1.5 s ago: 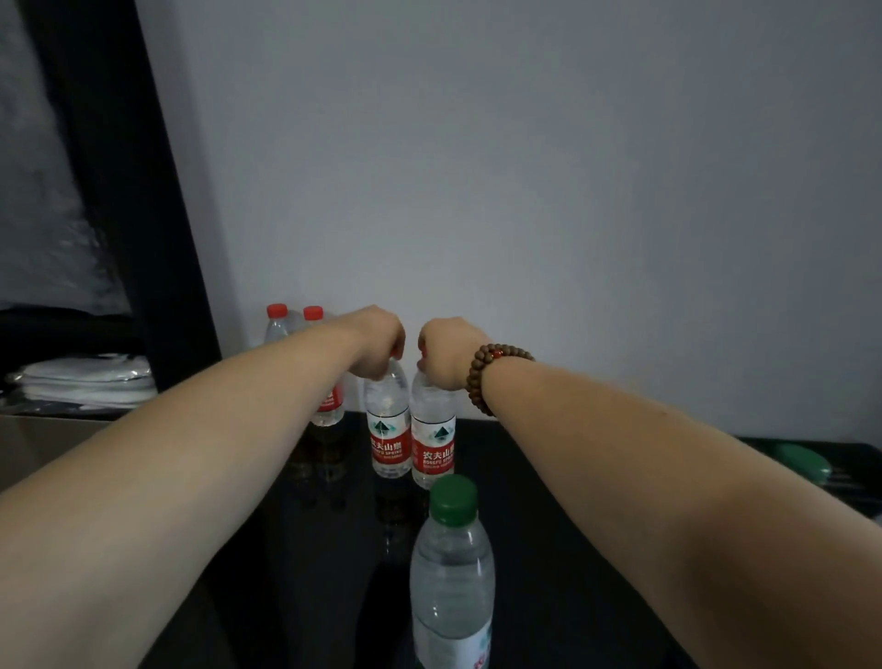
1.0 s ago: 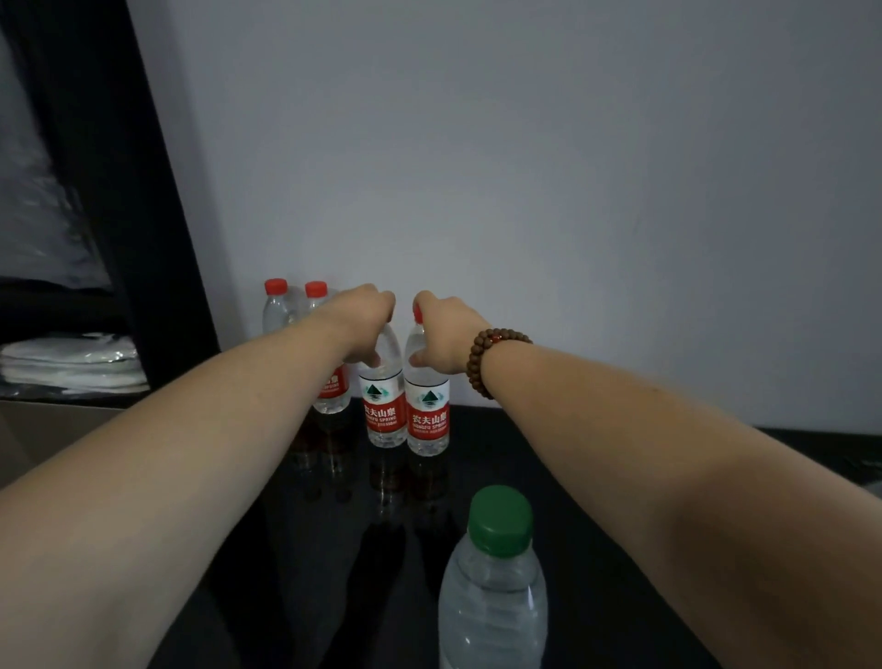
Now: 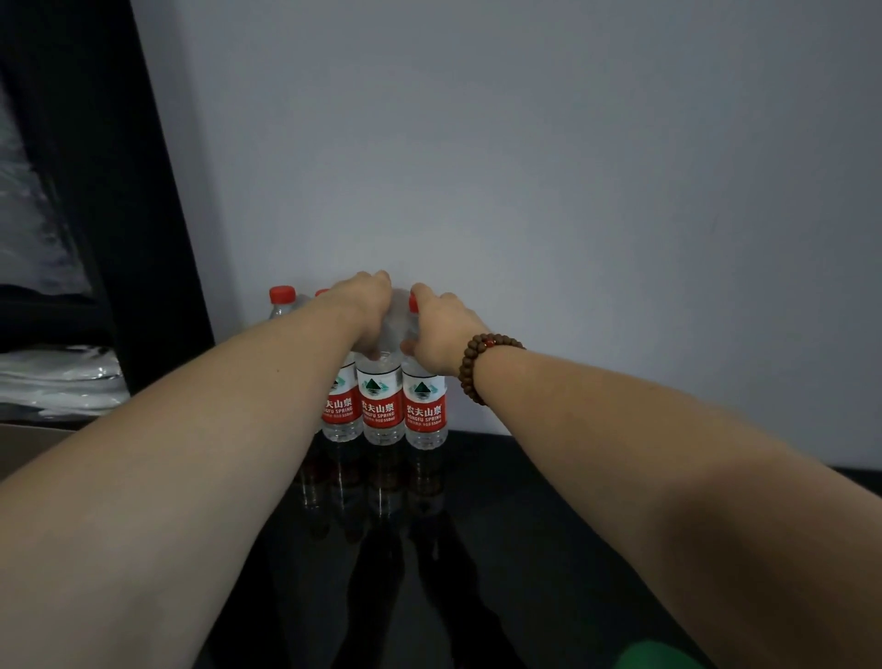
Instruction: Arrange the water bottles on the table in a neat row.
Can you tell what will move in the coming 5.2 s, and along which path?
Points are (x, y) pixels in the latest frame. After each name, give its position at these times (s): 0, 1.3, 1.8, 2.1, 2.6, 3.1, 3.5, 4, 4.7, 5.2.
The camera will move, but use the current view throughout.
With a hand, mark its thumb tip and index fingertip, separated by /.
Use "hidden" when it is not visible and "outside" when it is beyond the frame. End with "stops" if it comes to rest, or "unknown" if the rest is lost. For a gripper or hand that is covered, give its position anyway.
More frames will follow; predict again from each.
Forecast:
red-capped water bottle: hidden hidden hidden hidden outside outside outside outside (614, 595) (509, 441)
red-capped water bottle: hidden hidden hidden hidden hidden hidden outside outside outside (586, 462)

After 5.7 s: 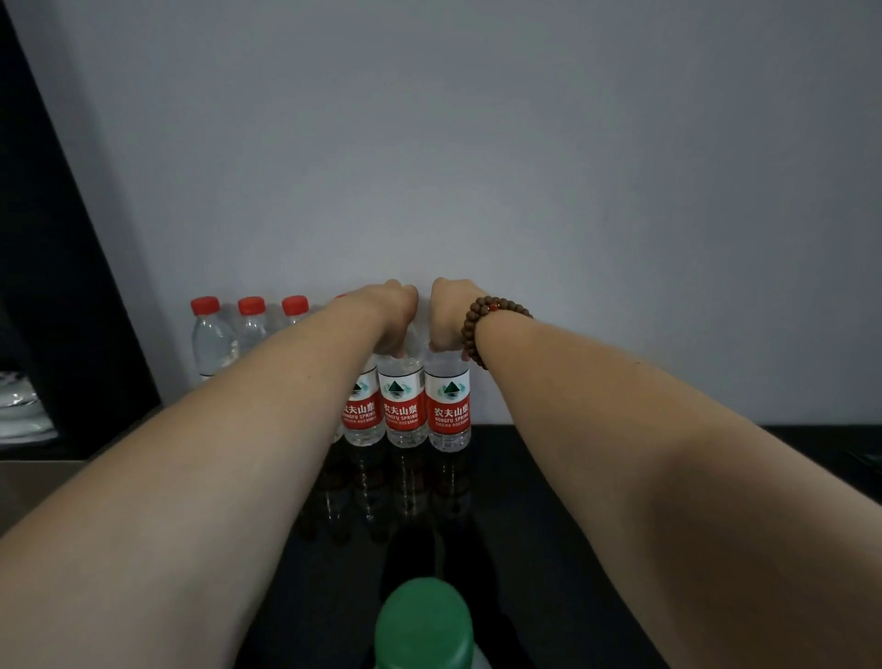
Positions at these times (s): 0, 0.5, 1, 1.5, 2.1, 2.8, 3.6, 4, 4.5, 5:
red-capped water bottle: (402, 386) (400, 381) (427, 371) stops
red-capped water bottle: (448, 389) (446, 382) (480, 381) stops
red-capped water bottle: hidden hidden hidden hidden hidden hidden outside outside (580, 632) (523, 510)
red-capped water bottle: hidden hidden hidden hidden outside hidden outside outside outside (617, 524)
left hand: (396, 353)/(405, 310) (397, 354)/(396, 291) (490, 318)/(426, 301) outside outside unknown
right hand: (433, 322)/(440, 313) (430, 338)/(439, 297) (641, 302)/(656, 311) unknown

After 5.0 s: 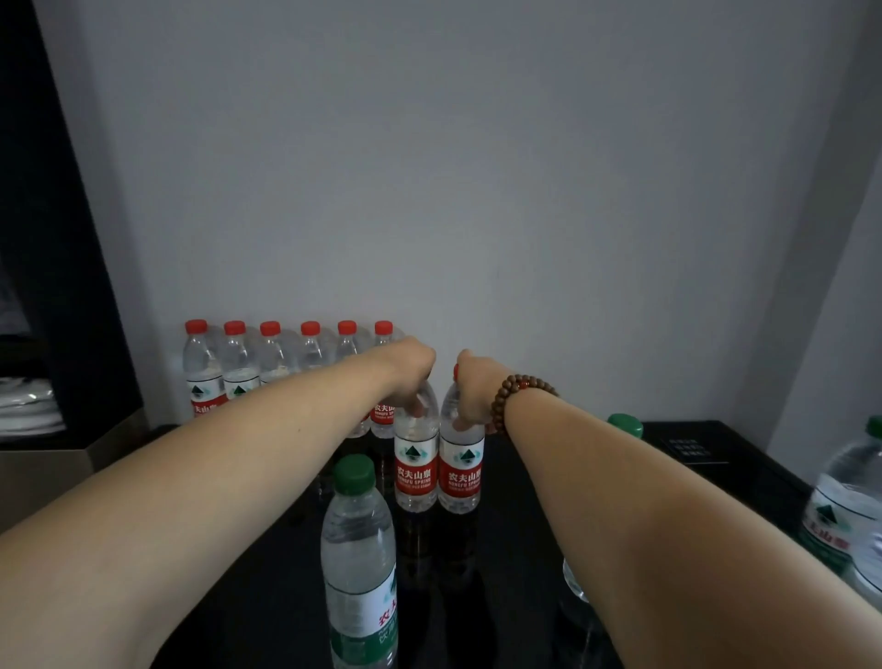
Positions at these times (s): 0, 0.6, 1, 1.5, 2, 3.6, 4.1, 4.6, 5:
red-capped water bottle: (415, 448) (414, 399) (416, 389) (416, 385) (434, 358) stops
red-capped water bottle: (460, 450) (448, 400) (447, 391) (446, 385) (466, 359) stops
red-capped water bottle: (867, 568) hidden hidden hidden hidden hidden (761, 567) (724, 549) (627, 487)
green-capped water bottle: (606, 462) hidden hidden hidden hidden hidden (581, 523) (577, 525) (511, 473)
left hand: (422, 410)/(419, 381) (424, 372)/(423, 341) (429, 361)/(423, 335) (421, 355)/(423, 330) (421, 332)/(409, 298) unknown
right hand: (452, 428)/(462, 378) (449, 381)/(456, 342) (452, 366)/(457, 334) (453, 357)/(456, 329) (443, 362)/(464, 315) unknown

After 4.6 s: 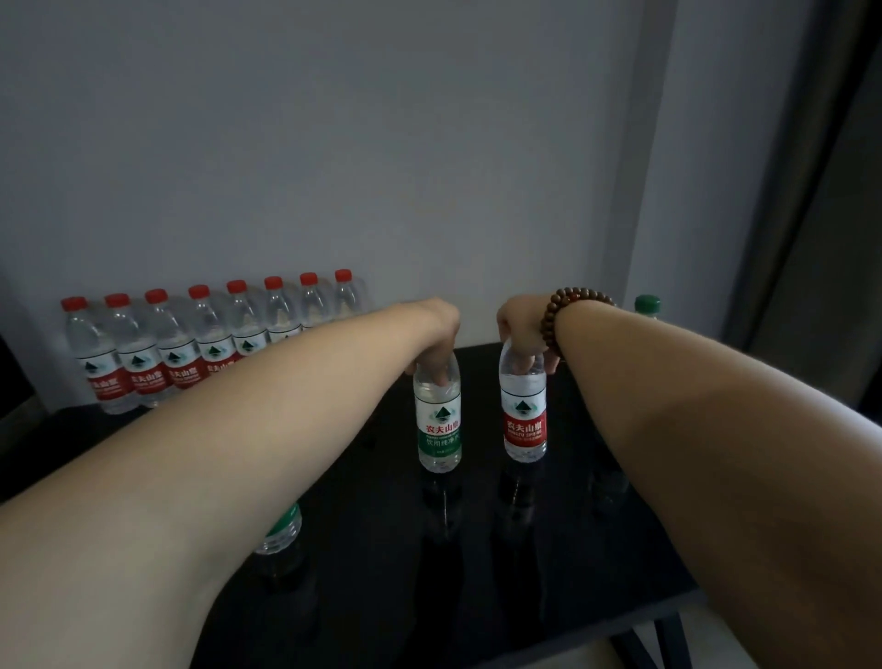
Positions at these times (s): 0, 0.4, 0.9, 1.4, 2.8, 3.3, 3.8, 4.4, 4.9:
red-capped water bottle: (524, 400) (461, 366) (402, 331) (382, 314) (390, 312) stops
green-capped water bottle: (438, 411) (392, 380) (368, 353) (364, 341) (414, 316) (419, 308) stops
green-capped water bottle: (281, 527) (281, 527) (281, 527) (281, 527) (281, 527) (281, 527) (275, 462) (417, 407) (475, 391)
green-capped water bottle: (646, 308) (646, 308) (646, 308) (646, 308) (646, 308) (646, 308) (646, 308) (646, 308) (638, 356)
left hand: (446, 386)/(425, 363) (391, 357)/(382, 336) (365, 334)/(364, 306) (362, 328)/(364, 291) (410, 304)/(411, 263) (385, 369)/(357, 355) (291, 408)/(264, 367) (456, 379)/(414, 362) (516, 349)/(491, 329)
right hand: (517, 355)/(515, 337) (461, 355)/(443, 320) (401, 327)/(394, 294) (373, 304)/(368, 275) (449, 360)/(450, 356) (447, 362)/(456, 365) (448, 363)/(453, 365) (548, 384)/(590, 362) (596, 393)/(665, 380)

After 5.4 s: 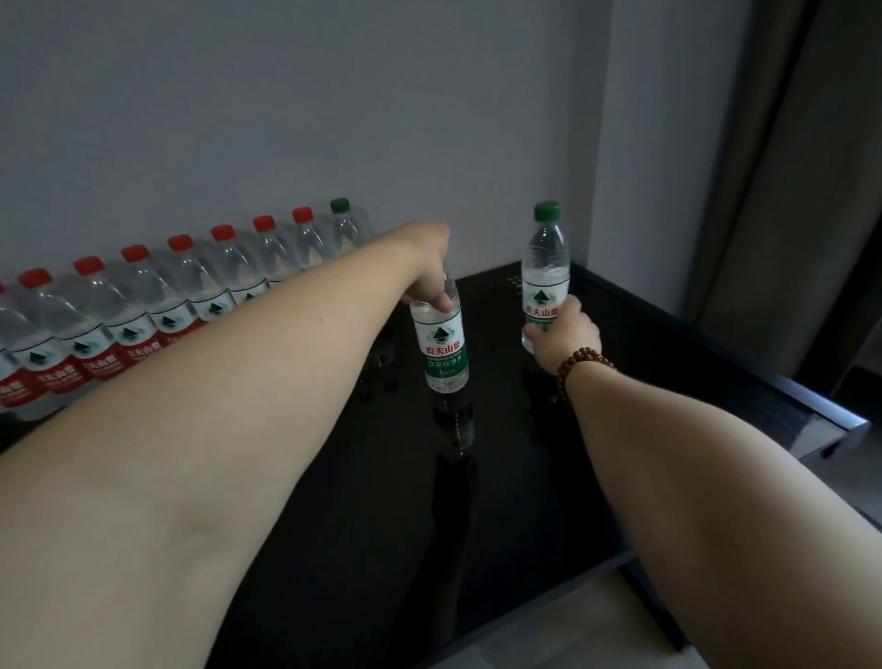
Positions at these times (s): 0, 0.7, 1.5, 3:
green-capped water bottle: (440, 332) (438, 328) (428, 300) (388, 251)
green-capped water bottle: (546, 280) (482, 299) (472, 289) (419, 240)
left hand: (451, 308)/(434, 263) (457, 309)/(430, 234) (453, 359)/(420, 355) (403, 300)/(387, 299)
right hand: (527, 327)/(559, 310) (481, 350)/(500, 325) (470, 346)/(487, 338) (422, 284)/(439, 278)

